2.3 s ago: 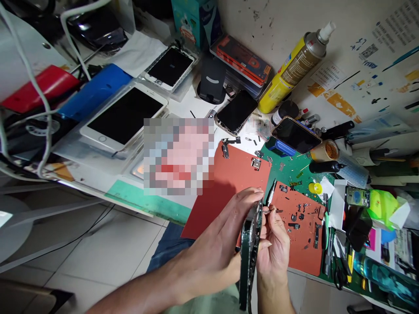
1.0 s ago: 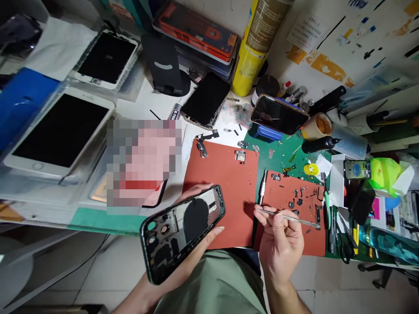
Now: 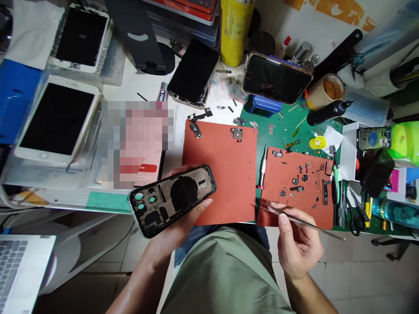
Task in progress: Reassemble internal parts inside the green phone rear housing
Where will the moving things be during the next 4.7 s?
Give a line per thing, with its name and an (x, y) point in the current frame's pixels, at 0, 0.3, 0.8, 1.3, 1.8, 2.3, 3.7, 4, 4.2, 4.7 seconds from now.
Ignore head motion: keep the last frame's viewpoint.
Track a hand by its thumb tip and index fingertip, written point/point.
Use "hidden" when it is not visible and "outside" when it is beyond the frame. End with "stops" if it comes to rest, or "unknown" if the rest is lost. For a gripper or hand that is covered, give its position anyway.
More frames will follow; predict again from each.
green phone rear housing: (173, 200) (164, 204) (170, 202) (173, 194) (173, 202) (172, 205) stops
metal tweezers: (306, 224) (276, 217) (261, 219) (315, 253) (288, 215) (279, 203) (258, 157) (259, 156) stops
left hand: (210, 194)/(194, 172) (207, 197)/(188, 171) (211, 198)/(198, 178) (208, 196)/(201, 180) (213, 195)/(198, 173) (213, 197)/(196, 172) (206, 194)/(196, 170) unknown
right hand: (282, 219)/(285, 214) (269, 222)/(261, 217) (260, 221)/(255, 223) (309, 252)/(306, 246) (283, 211)/(277, 210) (275, 196)/(268, 198) (257, 159)/(254, 166) (259, 158)/(257, 168) (260, 160)/(255, 167) (263, 159)/(259, 168)

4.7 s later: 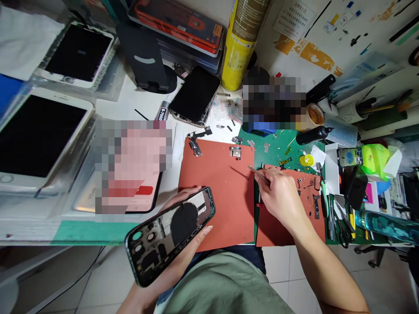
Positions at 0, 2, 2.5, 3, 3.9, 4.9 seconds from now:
green phone rear housing: (170, 235) hidden hidden (179, 217) (185, 223) (195, 214)
metal tweezers: (260, 174) (312, 264) (307, 247) (293, 214) (283, 235) (278, 226)
right hand: (262, 176)/(258, 186) (276, 247)/(286, 245) (279, 235)/(284, 232) (270, 205)/(275, 200) (263, 229)/(275, 221) (274, 226)/(280, 224)

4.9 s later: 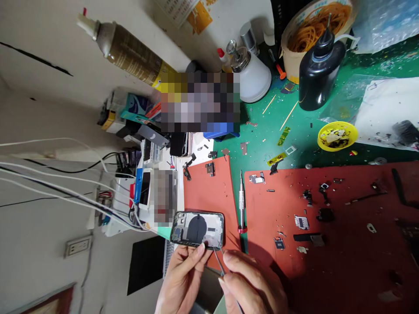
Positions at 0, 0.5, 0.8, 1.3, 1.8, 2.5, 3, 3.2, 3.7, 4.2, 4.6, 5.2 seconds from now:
green phone rear housing: (198, 229) (205, 227) (208, 227) (208, 227) (208, 227) (208, 227) (208, 227) (208, 227) (208, 227) (208, 227) (208, 227) (202, 228)
metal tweezers: (226, 277) (235, 289) (235, 284) (238, 284) (249, 281) (250, 281) (253, 302) (251, 303) (247, 303) outside outside outside
left hand: (207, 245)/(197, 247) (203, 220)/(207, 213) (221, 195)/(226, 194) (206, 196)/(206, 202) (162, 225)/(172, 220) (145, 228)/(169, 222) (217, 194)/(218, 194) (219, 195)/(221, 195) (219, 196)/(225, 196) (190, 205)/(190, 201) (187, 248)/(172, 226) (190, 239)/(184, 221)
right hand: (226, 275)/(217, 277) (232, 276)/(227, 283) (234, 274)/(225, 278) (235, 271)/(230, 275) (230, 271)/(233, 261) (233, 270)/(231, 266) (239, 272)/(231, 274) (239, 273)/(226, 276) (239, 271)/(224, 274) (249, 288)/(244, 294) outside outside

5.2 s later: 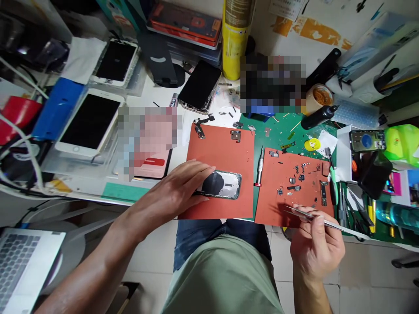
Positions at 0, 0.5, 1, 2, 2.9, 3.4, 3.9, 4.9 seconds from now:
green phone rear housing: (215, 184) (217, 188) (219, 190) (219, 190) (214, 188) (215, 188) (211, 189) (202, 186)
metal tweezers: (326, 222) (262, 226) (258, 223) (258, 220) (303, 188) (370, 225) (344, 245) (316, 231)
left hand: (205, 191)/(217, 169) (205, 199)/(214, 175) (203, 204)/(210, 180) (202, 204)/(211, 179) (207, 194)/(215, 172) (209, 195)/(219, 172) (209, 197)/(209, 180) (191, 184)/(205, 190)
right hand: (318, 218)/(312, 216) (248, 224)/(250, 216) (245, 221)/(246, 214) (245, 217)/(247, 214) (293, 183)/(294, 180) (362, 215)/(356, 212) (348, 232)/(336, 237) (300, 228)/(294, 228)

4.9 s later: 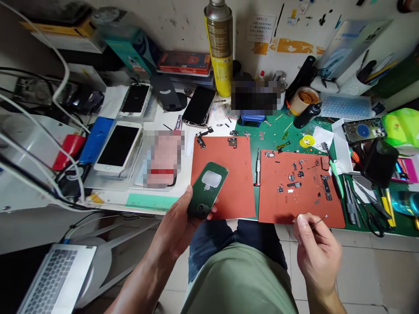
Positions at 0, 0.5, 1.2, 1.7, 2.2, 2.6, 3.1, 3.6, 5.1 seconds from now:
green phone rear housing: (207, 190) (205, 191) (201, 188) (202, 189) (208, 198) (212, 206) (205, 212) (211, 208) (224, 233)
metal tweezers: (317, 222) (305, 220) (310, 256) (306, 266) (301, 253) (298, 275) (285, 261) (276, 237) (267, 227)
left hand: (195, 187)/(209, 193) (193, 187)/(207, 191) (182, 184)/(203, 187) (185, 185)/(206, 188) unknown
right hand: (299, 221)/(297, 223) (289, 219)/(287, 218) (291, 251)/(290, 246) (289, 261)/(288, 258) (284, 251)/(284, 248) (282, 271)/(281, 270) (270, 258)/(267, 255) (261, 234)/(258, 232) (253, 224)/(247, 239)

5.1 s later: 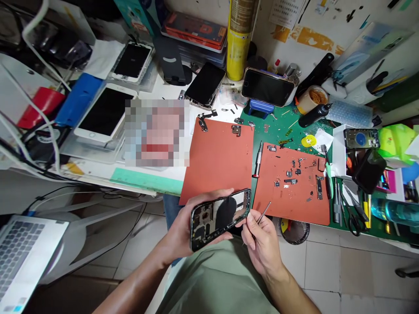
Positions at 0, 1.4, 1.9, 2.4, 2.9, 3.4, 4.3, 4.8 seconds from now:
green phone rear housing: (221, 218) (208, 204) (220, 185) (219, 181) (220, 179) (220, 181) (217, 180) (217, 180)
metal tweezers: (262, 216) (256, 211) (259, 201) (255, 199) (266, 205) (292, 218) (288, 234) (297, 218)
left hand: (229, 238)/(221, 196) (215, 226)/(198, 179) (210, 202)/(198, 160) (221, 198)/(225, 165) (216, 193)/(223, 167) (215, 192)/(224, 169) (265, 218)/(253, 231) (226, 211)/(231, 209)
right hand: (249, 212)/(240, 226) (244, 206)/(233, 219) (249, 196)/(237, 208) (241, 193)/(231, 202) (252, 196)/(241, 207) (295, 205)/(276, 218) (274, 231)/(272, 228) (290, 216)/(288, 215)

